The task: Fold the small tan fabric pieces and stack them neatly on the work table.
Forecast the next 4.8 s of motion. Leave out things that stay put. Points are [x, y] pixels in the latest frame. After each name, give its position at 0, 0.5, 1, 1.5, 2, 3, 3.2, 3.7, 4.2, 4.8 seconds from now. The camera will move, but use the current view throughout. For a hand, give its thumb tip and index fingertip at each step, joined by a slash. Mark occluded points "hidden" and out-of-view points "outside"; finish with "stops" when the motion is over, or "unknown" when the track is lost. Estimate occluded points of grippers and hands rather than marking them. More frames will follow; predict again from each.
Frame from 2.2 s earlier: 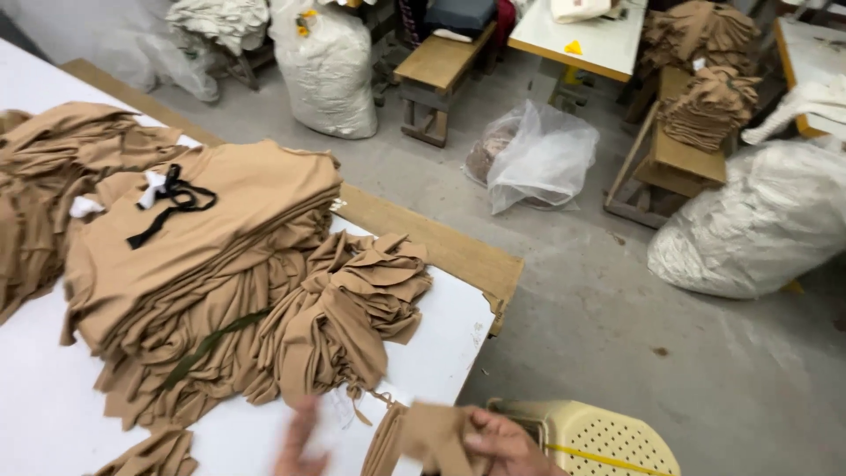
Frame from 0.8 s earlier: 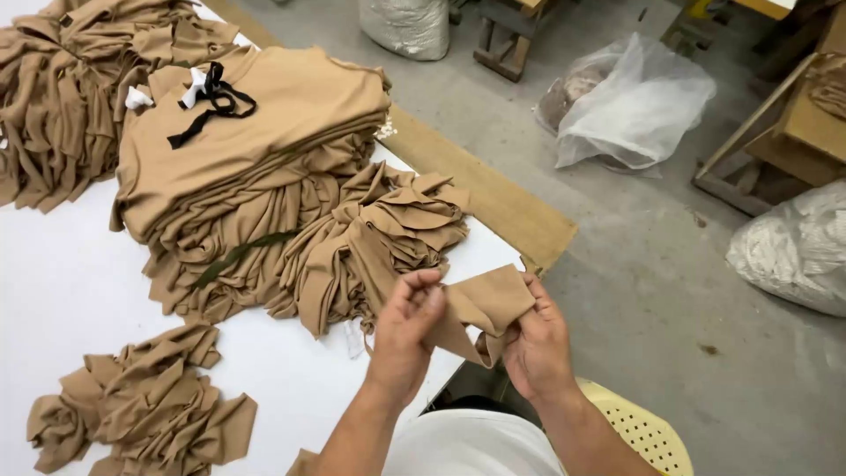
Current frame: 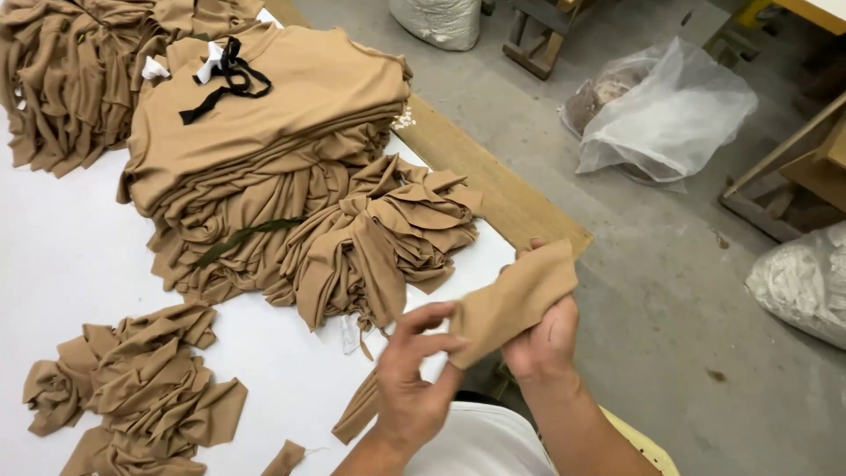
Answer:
small tan fabric band: [513, 301] [516, 291] [438, 301] [434, 309] [419, 312] outside outside outside [281, 475] [281, 475]
left hand: [459, 351]/[460, 339] [477, 318]/[476, 303] [372, 272]/[383, 297] [367, 291]/[370, 293] [343, 307]/[348, 301] outside outside outside outside outside
right hand: [550, 262]/[539, 247] [534, 266]/[522, 247] [487, 296]/[479, 301] [491, 313]/[469, 312] [482, 292]/[458, 286] [293, 464]/[309, 465] [297, 465]/[308, 460] [299, 464]/[293, 438] [315, 434]/[329, 403] [286, 427]/[285, 410]

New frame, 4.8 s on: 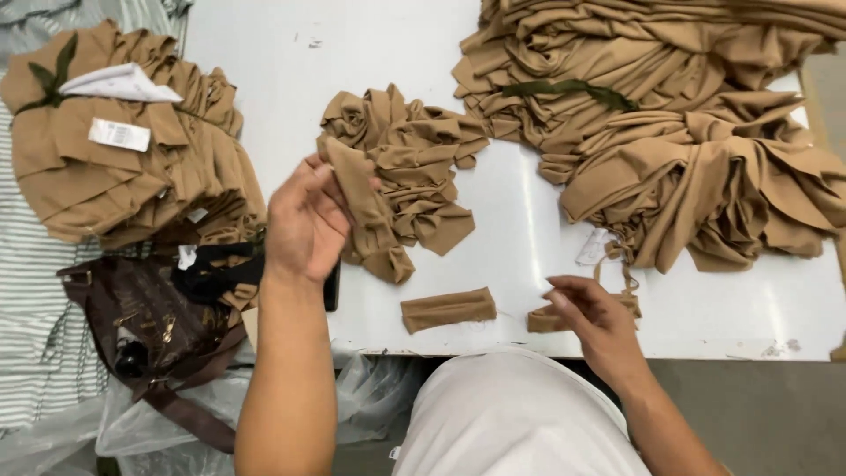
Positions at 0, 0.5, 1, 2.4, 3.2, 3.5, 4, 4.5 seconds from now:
small tan fabric band: [366, 212] [499, 281] [494, 299] [540, 349] [590, 317] [593, 308] stops
left hand: [327, 171]/[339, 158] [446, 252]/[463, 237] [464, 265]/[476, 250] [499, 354]/[498, 332] [546, 319]/[545, 301] [473, 297]/[462, 285] [422, 317]/[408, 304] [420, 316]/[410, 300]
right hand: [555, 298]/[548, 280] [579, 267]/[544, 278] [517, 307]/[514, 297] [575, 356]/[582, 353] [632, 315]/[639, 308] [657, 332]/[670, 325] [489, 315]/[490, 284] [497, 332]/[493, 310]

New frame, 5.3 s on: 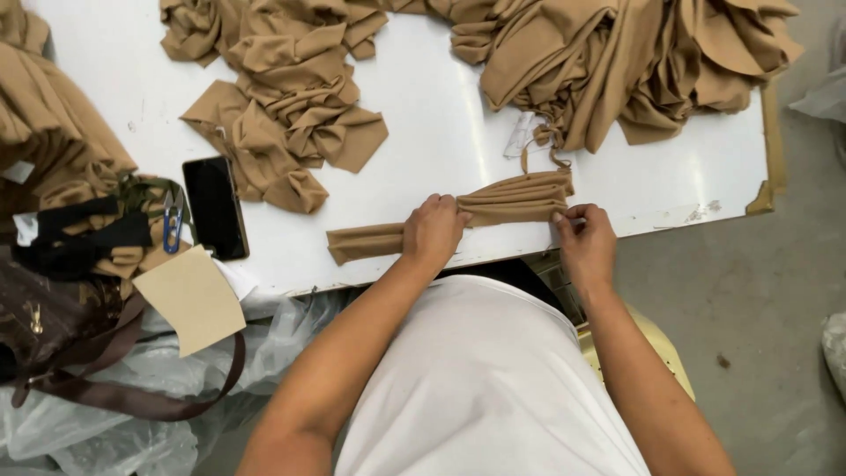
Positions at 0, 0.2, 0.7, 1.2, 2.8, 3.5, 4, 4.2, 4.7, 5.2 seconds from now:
small tan fabric band: [509, 213] [524, 213] [419, 255] [436, 237] [358, 240] [376, 243] stops
small tan fabric band: [513, 200] [513, 200] [513, 200] [513, 200] [513, 200] [504, 194] [504, 191] [523, 196] [655, 188] [767, 203]
left hand: [464, 217]/[450, 217] [468, 220]/[449, 223] [369, 245]/[360, 229] [378, 242]/[374, 237] [315, 240]/[308, 235] [463, 222]/[452, 212] [463, 224]/[459, 211] [472, 204]/[474, 199] [575, 112]/[593, 114] [633, 161]/[652, 112]
right hand: [560, 215]/[570, 217] [567, 231]/[570, 229] [469, 254]/[466, 241] [489, 237]/[482, 213] [497, 226]/[493, 201] [500, 205]/[490, 185] [482, 214]/[484, 203] [489, 216]/[507, 210] [665, 230]/[656, 202] outside

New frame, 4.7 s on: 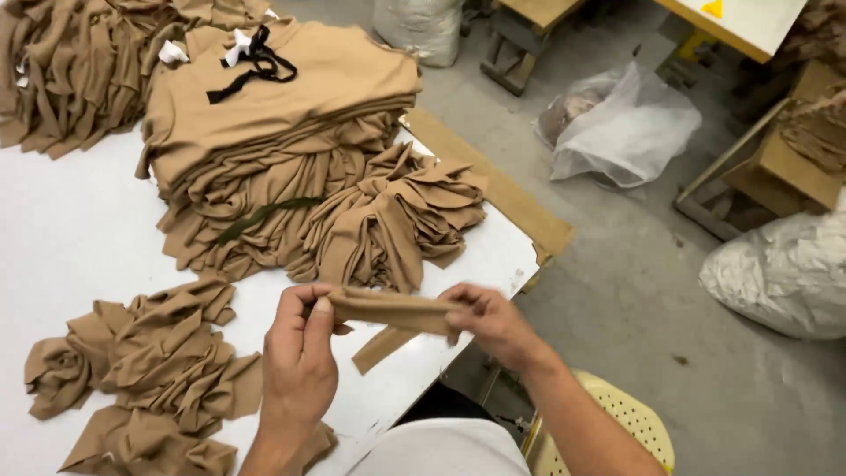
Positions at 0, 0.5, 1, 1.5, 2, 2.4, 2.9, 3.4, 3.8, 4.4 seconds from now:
small tan fabric band: [394, 311] [438, 290] [435, 322] [417, 335] [441, 315] [395, 341] [398, 346] stops
left hand: [323, 301]/[340, 293] [361, 309]/[358, 281] [371, 336]/[380, 335] [351, 327]/[357, 338] [370, 339]/[364, 352] [341, 359]/[335, 371] [368, 377]/[355, 368] [366, 368]/[358, 364] [368, 366]/[355, 362] [143, 471]/outside
right hand: [445, 321]/[436, 307] [519, 279]/[514, 259] [491, 287]/[480, 290] [473, 320]/[468, 320] [516, 276]/[513, 285] [435, 313]/[448, 316] [435, 339]/[425, 326] [421, 332]/[423, 324] [424, 335]/[426, 312] unknown

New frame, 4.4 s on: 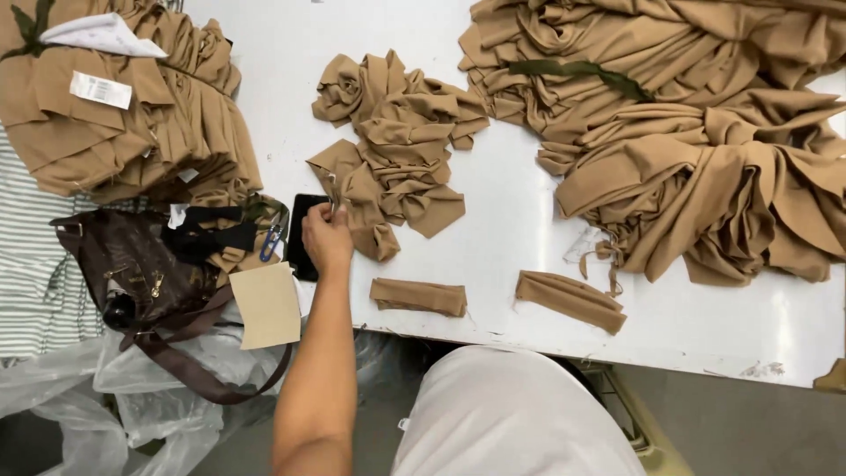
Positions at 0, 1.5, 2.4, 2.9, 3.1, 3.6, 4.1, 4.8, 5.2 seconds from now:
small tan fabric band: [366, 227] [456, 292] [505, 303] [487, 304] [449, 324] [410, 305] [413, 310] [416, 313] [418, 316]
left hand: [342, 208]/[328, 208] [413, 236]/[429, 228] [438, 294]/[450, 270] [420, 280]/[426, 254] [395, 286]/[402, 266] [387, 312]/[381, 295] [386, 310]/[380, 293] [385, 284]/[372, 277] [396, 310]/[379, 300]

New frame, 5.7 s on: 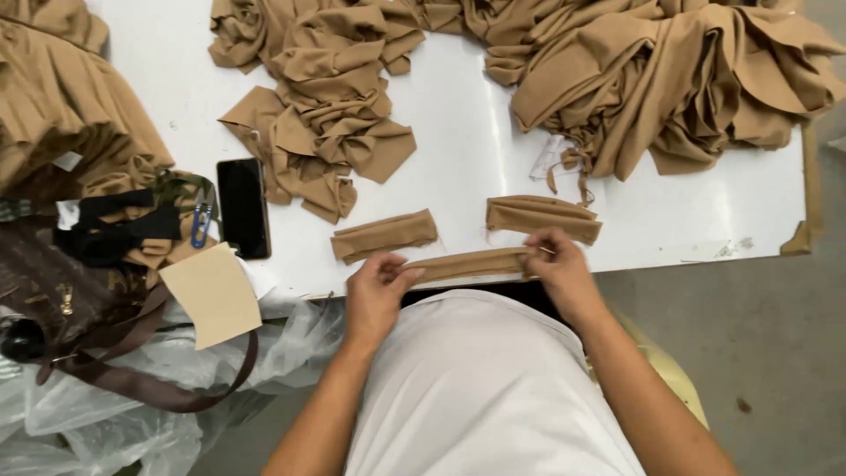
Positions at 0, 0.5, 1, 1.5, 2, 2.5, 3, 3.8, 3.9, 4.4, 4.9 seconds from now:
small tan fabric band: [469, 264] [580, 230] [560, 231] [560, 231] [560, 231] [560, 231] [560, 231] hidden hidden hidden hidden
small tan fabric band: [322, 189] [322, 189] [322, 189] [322, 189] [322, 189] [279, 154] [397, 214] [599, 206] [603, 207] [663, 165] [569, 190]
left hand: [424, 269]/[405, 258] [500, 222]/[481, 202] [452, 202]/[433, 183] [444, 214]/[407, 192] [398, 212]/[374, 203] [228, 136]/[246, 146] [310, 155]/[329, 157] [513, 231]/[513, 201] [516, 214]/[518, 188] [643, 221]/[626, 193] [542, 145]/[546, 145]
right hand: [525, 264]/[526, 244] [595, 238]/[626, 211] [588, 223]/[606, 193] [594, 219]/[594, 196] [616, 216]/[630, 190] [733, 209]/[734, 199] [501, 185]/[442, 158] [662, 184]/[643, 136] [690, 182]/[672, 134] [776, 163]/[681, 104] [614, 194]/[582, 189]

